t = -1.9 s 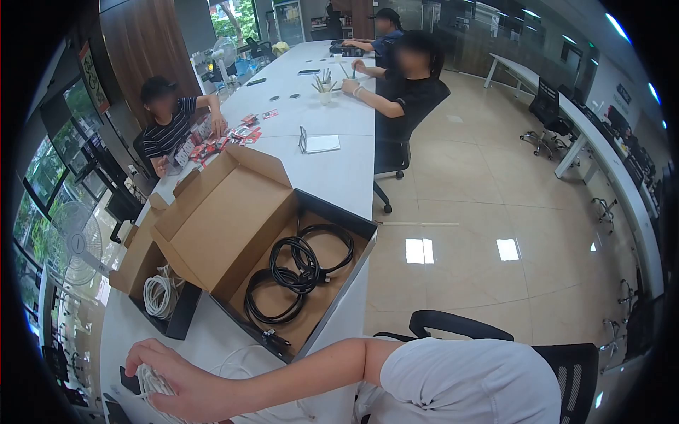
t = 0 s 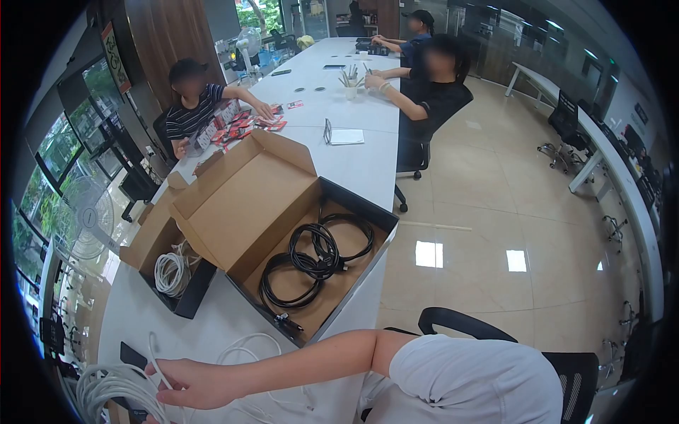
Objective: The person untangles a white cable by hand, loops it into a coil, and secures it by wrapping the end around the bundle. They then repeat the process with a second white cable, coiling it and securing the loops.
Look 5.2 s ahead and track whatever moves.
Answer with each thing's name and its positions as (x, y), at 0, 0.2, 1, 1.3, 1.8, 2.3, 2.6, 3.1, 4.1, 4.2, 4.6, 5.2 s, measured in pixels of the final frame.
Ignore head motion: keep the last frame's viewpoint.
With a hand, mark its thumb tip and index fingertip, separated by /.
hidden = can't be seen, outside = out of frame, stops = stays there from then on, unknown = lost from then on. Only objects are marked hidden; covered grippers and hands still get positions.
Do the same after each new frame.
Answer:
coiled white ethernet cable: hidden (122, 397) (129, 403) (127, 403) (123, 400) (129, 419) (156, 423) (146, 413) (136, 404) (133, 409) (121, 406) (124, 398)

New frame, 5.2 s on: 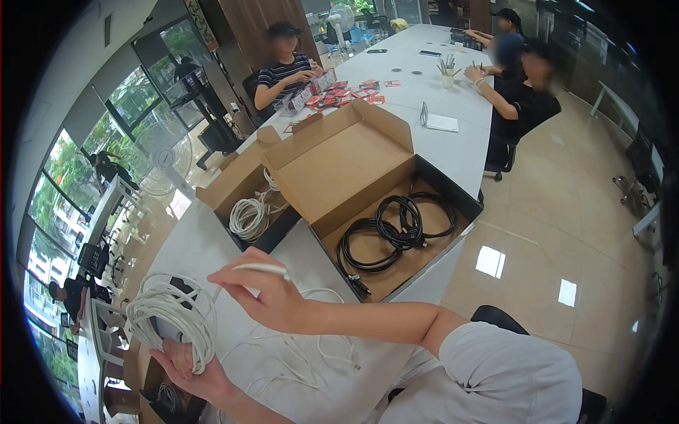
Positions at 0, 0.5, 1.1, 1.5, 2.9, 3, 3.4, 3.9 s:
coiled white ethernet cable: (172, 320) (170, 327) (187, 335) (187, 332) (182, 348) (183, 347) (190, 346) (198, 349)
left hand: (150, 348)/(172, 364) (151, 355)/(174, 368) (164, 376)/(196, 378) (165, 376)/(192, 374) (167, 401)/(162, 365) (169, 405)/(163, 361) (194, 390)/(180, 357) (225, 391)/(193, 353)
right hand: (228, 287)/(217, 279) (223, 345)/(220, 332) (224, 327)/(242, 304) (221, 318)/(218, 291) (240, 388)/(185, 289) (226, 373)/(186, 279) (218, 344)/(193, 278) (215, 337)/(207, 300)

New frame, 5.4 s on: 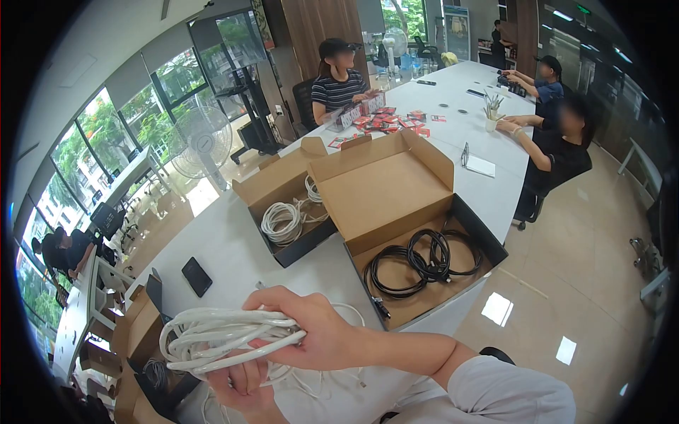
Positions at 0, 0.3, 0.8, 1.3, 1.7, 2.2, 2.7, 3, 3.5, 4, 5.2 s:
coiled white ethernet cable: (225, 339) (234, 334) (251, 338) (227, 327) (216, 329) (236, 321) (247, 318) (240, 321) (235, 333) (221, 345) (231, 367)
left hand: (208, 363)/(209, 326) (236, 366)/(258, 376) (297, 380)/(298, 385) (204, 365)/(229, 361) (177, 356)/(201, 366) (202, 351)/(229, 363) (225, 335)/(243, 351) (236, 341)/(243, 355) (228, 351)/(239, 368) (201, 347)/(221, 370) (201, 347)/(213, 331)
right hand: (259, 349)/(250, 308) (269, 323)/(258, 285) (258, 320)/(247, 308) (268, 321)/(239, 300) (270, 281)/(233, 293) (275, 274)/(271, 278) (290, 275)/(293, 273) (285, 272)/(284, 273) (288, 304)/(278, 286) (309, 342)/(233, 320) (330, 408)/(321, 419)

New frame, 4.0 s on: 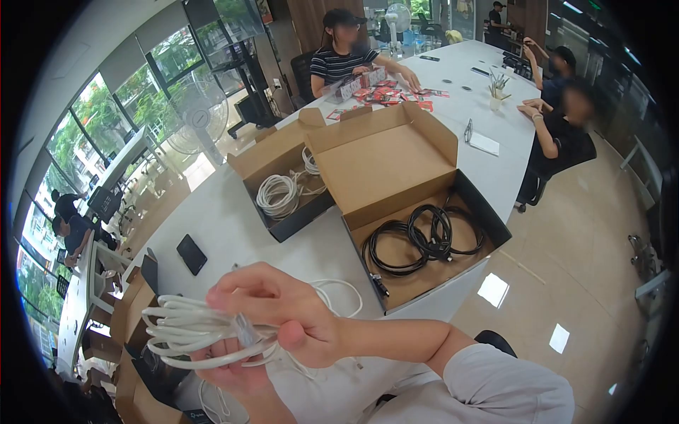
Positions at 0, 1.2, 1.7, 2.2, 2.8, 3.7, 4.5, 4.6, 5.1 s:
coiled white ethernet cable: (207, 331) (220, 353) (221, 352) (215, 313) (235, 300) (232, 306) stops
left hand: (190, 332)/(211, 355) (191, 330)/(202, 313) (199, 329)/(212, 332) (199, 321)/(207, 295) (249, 339)/(233, 304) (234, 317)/(217, 297) (231, 325)/(215, 303) stops
right hand: (299, 332)/(216, 304) (324, 402)/(314, 414) (309, 408)/(290, 411) (269, 349)/(247, 349) (271, 301)/(250, 288) (290, 335)/(265, 337) (273, 335)/(253, 330) stops

